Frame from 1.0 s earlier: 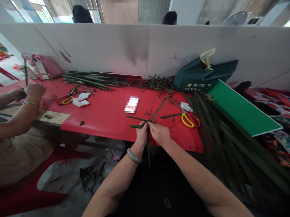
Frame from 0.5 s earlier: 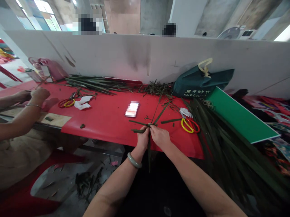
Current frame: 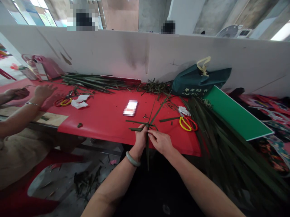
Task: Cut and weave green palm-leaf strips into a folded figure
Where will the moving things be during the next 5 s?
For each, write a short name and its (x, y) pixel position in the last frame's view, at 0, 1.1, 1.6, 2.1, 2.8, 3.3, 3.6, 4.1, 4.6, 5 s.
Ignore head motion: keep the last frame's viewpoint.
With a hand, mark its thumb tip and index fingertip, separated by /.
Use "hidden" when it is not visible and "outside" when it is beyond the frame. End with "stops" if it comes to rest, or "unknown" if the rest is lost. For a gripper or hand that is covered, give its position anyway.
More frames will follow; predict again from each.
right hand: (150, 135)/(148, 131) (147, 131)/(143, 131) (154, 138)/(150, 128) (154, 130)/(152, 130) (152, 135)/(149, 135) (154, 131)/(150, 130) (152, 128)/(150, 125) (151, 129)/(151, 124) (155, 128)/(154, 122) (153, 126)/(153, 122)

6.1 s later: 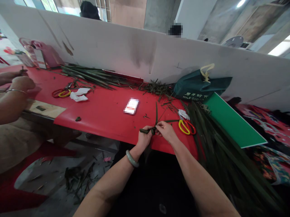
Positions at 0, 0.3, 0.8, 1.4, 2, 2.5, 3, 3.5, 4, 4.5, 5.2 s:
woven green palm-leaf figure: (153, 130) (155, 129) (154, 129) (155, 131) (157, 123) (158, 105) (157, 105) (158, 105) (161, 106) stops
left hand: (153, 130)/(154, 129) (154, 131)/(156, 130) (156, 128)/(158, 131) (156, 128)/(158, 131) (158, 120)/(158, 121) (158, 102)/(158, 104) (158, 105)/(157, 106) (158, 106)/(158, 106) (161, 109)/(162, 110) stops
right hand: (156, 126)/(156, 127) (161, 117)/(160, 118) (158, 112)/(159, 114) (158, 112)/(159, 113) (160, 119)/(158, 119) (164, 102)/(162, 104) (161, 103)/(160, 105) (162, 103)/(160, 105) (172, 100)/(171, 100) (161, 106)/(161, 109) (162, 104)/(161, 107)

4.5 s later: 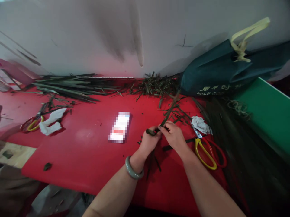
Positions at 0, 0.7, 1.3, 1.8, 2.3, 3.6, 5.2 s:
right hand: (160, 126)/(161, 131) (161, 125)/(161, 129) (160, 126)/(159, 127) (161, 124)/(162, 122) (161, 127)/(161, 127) unknown

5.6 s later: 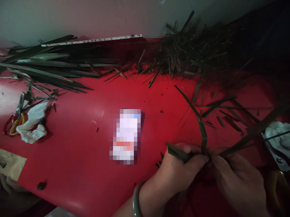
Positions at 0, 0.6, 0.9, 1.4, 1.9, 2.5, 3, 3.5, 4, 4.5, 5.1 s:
woven green palm-leaf figure: (205, 154) (205, 156) (201, 155) (213, 164) (226, 171) (232, 181) (232, 182) (232, 179) (236, 180) (226, 176) (227, 179)
left hand: (207, 157)/(211, 160) (216, 166)/(214, 157) (213, 163)/(204, 157) (229, 177)/(219, 167) (247, 192)/(235, 180) (252, 201)/(240, 178) (240, 191)/(244, 183) (237, 189)/(228, 176) (245, 197)/(234, 178) (237, 186)/(226, 176) (237, 187)/(227, 176)

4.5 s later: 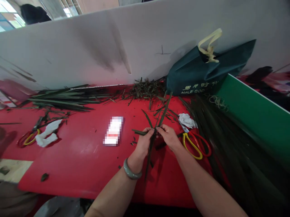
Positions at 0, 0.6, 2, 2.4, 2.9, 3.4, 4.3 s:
woven green palm-leaf figure: (154, 130) (154, 131) (154, 130) (155, 130) (154, 130) (161, 132) (155, 131)
left hand: (155, 130)/(154, 131) (154, 130)/(155, 130) (156, 131)/(156, 130) (156, 131)/(156, 130) (152, 128)/(154, 128) (158, 134)/(159, 129) (154, 130)/(155, 130)
right hand: (157, 128)/(157, 131) (156, 129)/(155, 129) (156, 129)/(155, 129) (157, 127)/(157, 128) (159, 126)/(159, 130) (163, 125)/(162, 127) (158, 127)/(156, 128)

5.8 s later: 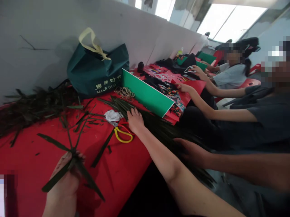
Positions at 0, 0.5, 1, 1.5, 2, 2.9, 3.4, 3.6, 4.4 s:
woven green palm-leaf figure: hidden hidden hidden (80, 155) (75, 155) (73, 158) (70, 159) (68, 158) (64, 155)

